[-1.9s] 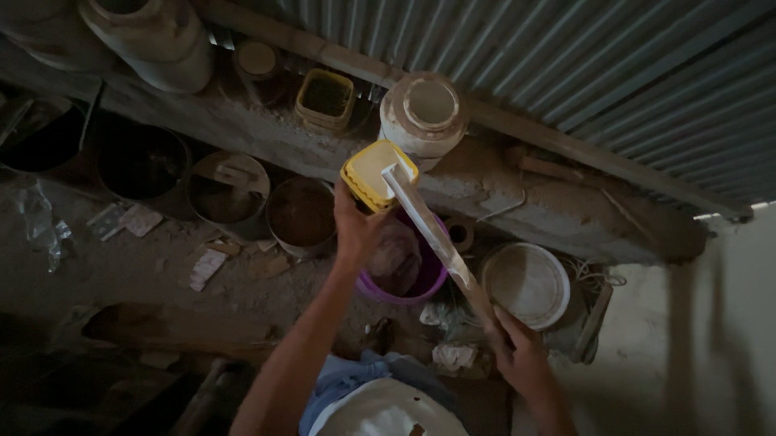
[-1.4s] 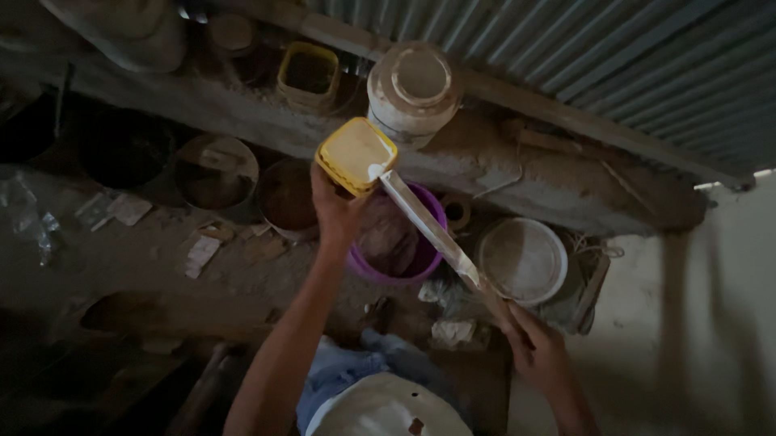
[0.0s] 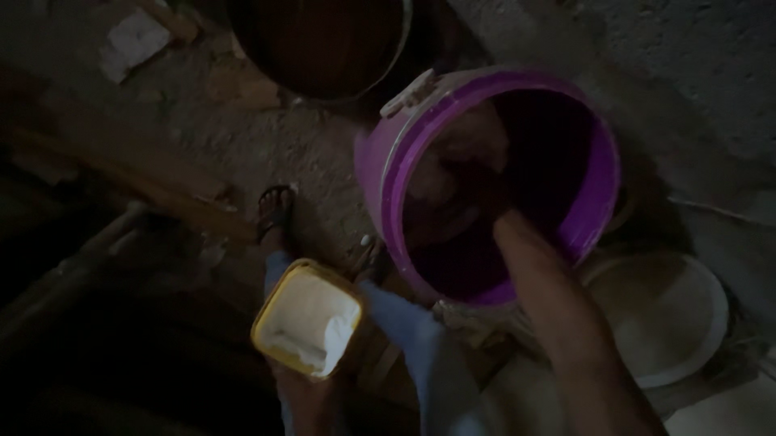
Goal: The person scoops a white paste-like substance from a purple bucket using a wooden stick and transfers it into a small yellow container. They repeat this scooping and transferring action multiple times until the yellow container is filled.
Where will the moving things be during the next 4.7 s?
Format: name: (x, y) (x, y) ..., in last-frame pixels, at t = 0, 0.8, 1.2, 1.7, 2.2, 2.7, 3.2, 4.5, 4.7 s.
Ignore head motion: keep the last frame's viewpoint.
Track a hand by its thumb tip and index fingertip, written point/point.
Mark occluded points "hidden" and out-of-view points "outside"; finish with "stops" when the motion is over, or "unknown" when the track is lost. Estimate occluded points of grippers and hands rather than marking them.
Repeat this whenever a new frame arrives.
small yellow square container: (307, 320) (315, 352) (312, 344) (319, 352) (322, 343) (333, 309) outside hidden hidden
long wooden stick: hidden (485, 226) (508, 280) (483, 273) (480, 282) (505, 274) outside hidden hidden
left hand: (327, 345)/(279, 322) (338, 394)/(278, 339) (333, 385)/(272, 330) (338, 388)/(281, 330) (338, 393)/(281, 321) (360, 357)/(299, 297) outside/(729, 334) unknown
right hand: (449, 181)/(456, 174) (522, 258)/(484, 225) (547, 370)/(548, 354) (478, 359)/(479, 348) (483, 354)/(494, 343) (508, 337)/(518, 325) outside outside outside

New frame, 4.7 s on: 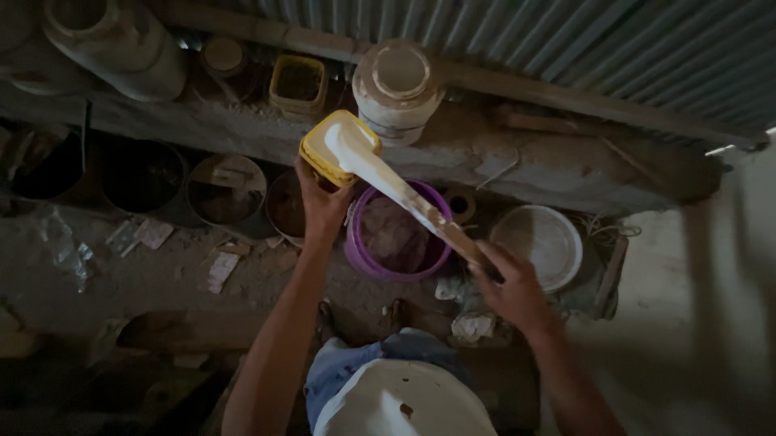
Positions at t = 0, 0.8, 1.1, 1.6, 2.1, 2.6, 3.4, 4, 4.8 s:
small yellow square container: (338, 149) (352, 148) (363, 153) (372, 161) (351, 147) (340, 142) (373, 167) (369, 162) (338, 143)
long wooden stick: (420, 208) (455, 216) (431, 180) (390, 156) (419, 206) (458, 230) (424, 167) (390, 170) (452, 234)
left hand: (358, 173)/(318, 144) (370, 175)/(327, 138) (382, 183)/(336, 144) (391, 185)/(343, 145) (372, 175)/(318, 140) (365, 173)/(312, 136) (390, 194)/(350, 155) (388, 189)/(340, 150) (360, 172)/(312, 134)
right hand: (472, 266)/(479, 242) (484, 283)/(481, 266) (450, 249)/(433, 234) (417, 225)/(427, 207) (469, 273)/(475, 251) (515, 301)/(519, 271) (444, 241)/(417, 221) (429, 245)/(430, 224) (511, 292)/(507, 263)

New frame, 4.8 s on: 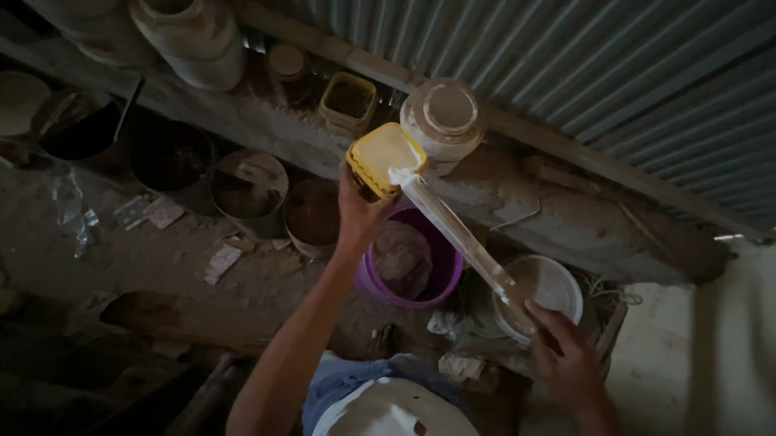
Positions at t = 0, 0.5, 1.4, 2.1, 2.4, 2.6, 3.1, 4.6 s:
small yellow square container: (386, 160) (396, 174) (398, 171) (387, 165) (386, 169) (387, 183) (351, 233) (329, 324)
long wooden stick: (480, 263) (472, 258) (429, 206) (470, 264) (481, 267) (488, 255) (447, 279) hidden
left hand: (402, 190)/(362, 148) (414, 199)/(378, 160) (414, 199)/(371, 157) (406, 193)/(363, 155) (405, 201)/(362, 159) (404, 209)/(363, 170) (369, 253)/(332, 231) (340, 340)/(308, 333)
right hand: (532, 329)/(531, 300) (504, 313)/(487, 292) (459, 274)/(463, 255) (514, 332)/(518, 306) (526, 336)/(531, 311) (525, 326)/(529, 306) (474, 300)/(475, 283) (419, 261)/(421, 262)

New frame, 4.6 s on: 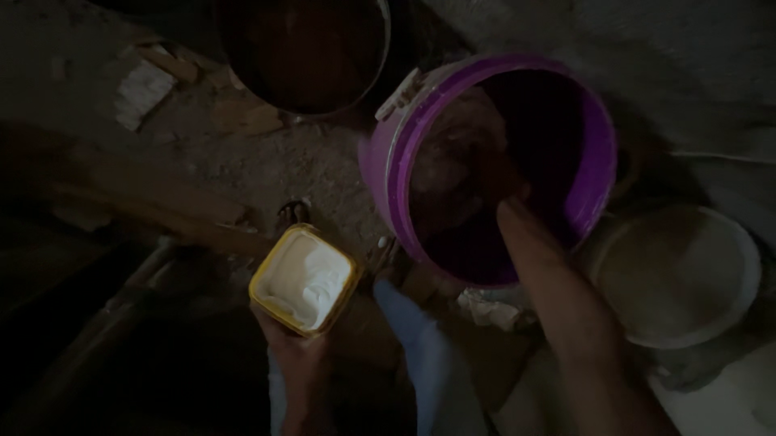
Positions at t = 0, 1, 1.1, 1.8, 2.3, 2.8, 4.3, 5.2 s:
small yellow square container: (304, 280) (328, 267) (328, 267) (324, 280) (322, 267) (306, 279) hidden hidden
long wooden stick: hidden (493, 205) (504, 218) (489, 265) (484, 252) (503, 233) hidden hidden
left hand: (321, 317)/(264, 291) (353, 302)/(289, 259) (351, 306)/(286, 260) (357, 311)/(286, 266) (348, 318)/(277, 252) (340, 313)/(272, 266) unknown
right hand: (482, 174)/(484, 175) (499, 211)/(519, 224) (553, 232)/(542, 259) (494, 347)/(508, 324) (497, 325)/(507, 307) (518, 301)/(524, 292) unknown

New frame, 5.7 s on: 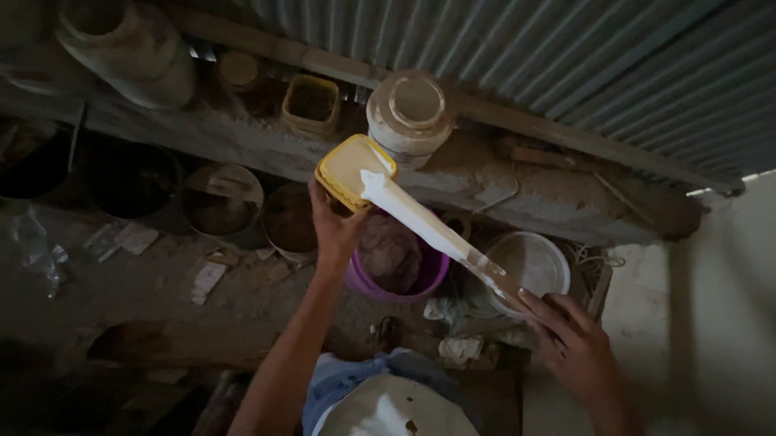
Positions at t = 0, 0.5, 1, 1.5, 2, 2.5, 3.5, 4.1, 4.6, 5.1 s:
small yellow square container: (355, 172) (362, 172) (386, 178) (397, 182) (413, 192) (404, 180) (359, 170) (385, 177) (381, 181) (354, 160)
long wooden stick: (467, 256) (486, 265) (434, 197) (421, 168) (440, 191) (436, 197) (470, 260) (435, 210) (400, 178) (422, 231)
left hand: (377, 202)/(329, 165) (383, 197)/(339, 162) (406, 206)/(362, 162) (414, 211)/(369, 163) (429, 224)/(386, 178) (423, 212)/(374, 166) (381, 197)/(340, 162) (400, 207)/(359, 164) (400, 208)/(359, 169) (378, 191)/(327, 153)
right hand: (532, 328)/(525, 290) (541, 337)/(537, 305) (464, 280)/(455, 259) (443, 258)/(454, 232) (468, 277)/(475, 252) (467, 282)/(474, 255) (523, 335)/(525, 297) (457, 267)/(430, 257) (432, 255)/(440, 237) (461, 285)/(469, 263)

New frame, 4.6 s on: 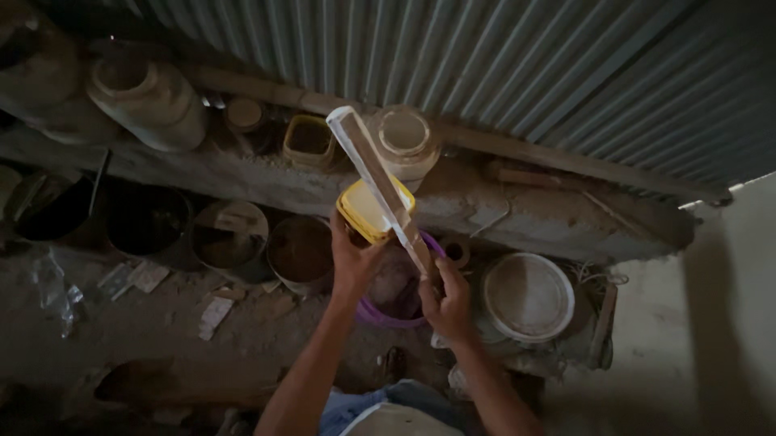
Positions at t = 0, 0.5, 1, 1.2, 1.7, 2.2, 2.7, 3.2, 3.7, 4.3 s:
small yellow square container: (373, 210) (347, 192) (345, 193) (363, 201) (377, 211) (357, 202) (349, 203) (351, 205) (354, 208) (343, 221)
long wooden stick: (392, 206) (418, 255) (461, 263) (455, 253) (406, 200) (401, 239) (440, 275) (454, 283) (464, 288) (488, 276)
left hand: (393, 234)/(352, 200) (371, 219)/(322, 187) (370, 220)/(320, 188) (383, 228)/(334, 196) (394, 240)/(355, 200) (379, 228)/(331, 196) (372, 226)/(322, 194) (375, 229)/(327, 199) (376, 230)/(329, 202) (364, 242)/(320, 216)
right hand: (426, 278)/(433, 260) (458, 307)/(465, 285) (503, 323)/(505, 300) (475, 317)/(476, 296) (427, 269)/(428, 246) (445, 303)/(447, 287) (493, 333)/(495, 309) (507, 340)/(510, 314) (517, 344)/(520, 322) (529, 334)/(527, 311)

